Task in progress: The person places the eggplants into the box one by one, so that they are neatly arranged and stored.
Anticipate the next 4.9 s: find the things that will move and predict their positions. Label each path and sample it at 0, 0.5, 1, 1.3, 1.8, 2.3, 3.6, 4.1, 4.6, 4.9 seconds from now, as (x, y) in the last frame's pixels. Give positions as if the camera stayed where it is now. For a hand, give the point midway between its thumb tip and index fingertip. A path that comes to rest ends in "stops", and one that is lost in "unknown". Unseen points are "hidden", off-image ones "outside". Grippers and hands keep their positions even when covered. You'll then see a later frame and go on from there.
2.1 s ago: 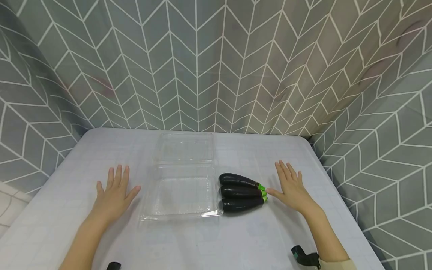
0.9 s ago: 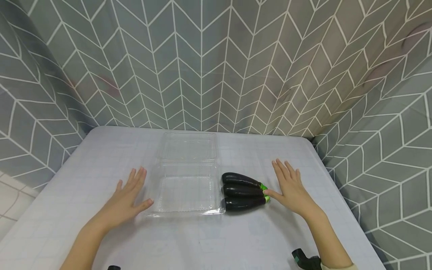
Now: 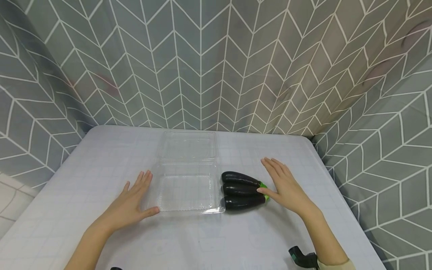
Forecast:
dark purple eggplant with green stem: (244, 202) (244, 202) (244, 202) (244, 202) (244, 202) (244, 202) (246, 203) (255, 193) (254, 186) (251, 182)
right hand: (259, 177) (255, 180) (253, 185) (252, 188) (251, 192) (250, 200) (252, 206) (261, 197) (259, 190) (258, 186)

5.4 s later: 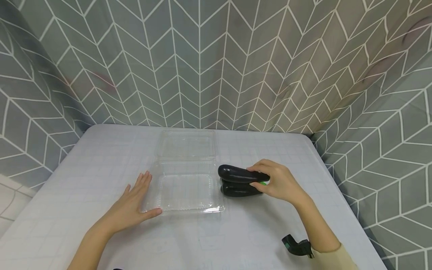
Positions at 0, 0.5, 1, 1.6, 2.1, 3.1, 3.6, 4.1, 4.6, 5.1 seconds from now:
dark purple eggplant with green stem: (243, 175) (234, 173) (226, 172) (203, 178) (193, 182) (181, 195) (182, 199) stops
right hand: (249, 179) (241, 177) (232, 176) (209, 181) (199, 185) (187, 197) (186, 202) (187, 205) (187, 206) (185, 202)

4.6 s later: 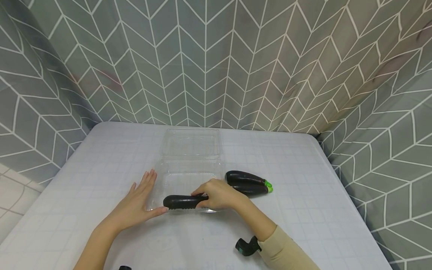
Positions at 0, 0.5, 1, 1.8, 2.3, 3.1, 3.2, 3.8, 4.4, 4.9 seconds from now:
right hand: (191, 204) (190, 200) (195, 191) (215, 185) (227, 186) (244, 186) (245, 186) (249, 189) stops

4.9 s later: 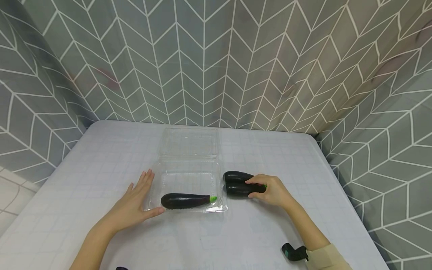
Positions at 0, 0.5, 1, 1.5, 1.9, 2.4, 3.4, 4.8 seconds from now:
dark purple eggplant with green stem: (246, 189) (246, 190) (247, 189) (248, 190) (251, 183) (244, 175) (213, 174) (187, 178)
right hand: (246, 192) (246, 193) (248, 193) (250, 193) (254, 187) (246, 178) (215, 177) (188, 181)

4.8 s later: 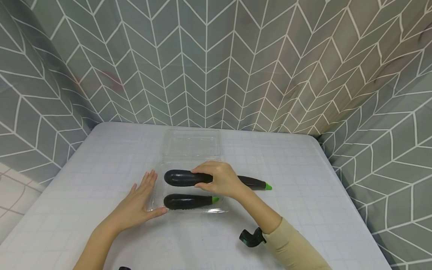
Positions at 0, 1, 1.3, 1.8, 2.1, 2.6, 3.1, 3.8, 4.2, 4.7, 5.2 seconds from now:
dark purple eggplant with green stem: (190, 178) (190, 187) stops
right hand: (190, 181) (189, 189) (189, 189) (192, 187) (197, 184) (213, 184) (223, 184) (236, 180) (239, 180) (242, 180) (244, 182)

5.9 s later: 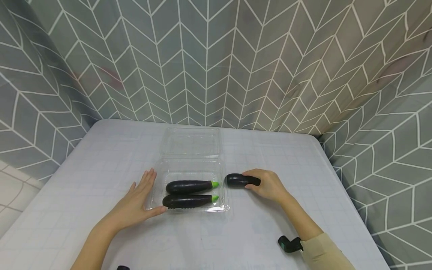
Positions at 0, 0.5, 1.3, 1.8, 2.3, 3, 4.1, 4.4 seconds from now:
dark purple eggplant with green stem: (244, 180) (244, 180) (244, 180) (244, 177) (243, 176) (244, 167) (223, 161) (215, 160)
right hand: (244, 182) (244, 182) (244, 182) (244, 180) (244, 178) (245, 169) (223, 162) (216, 162)

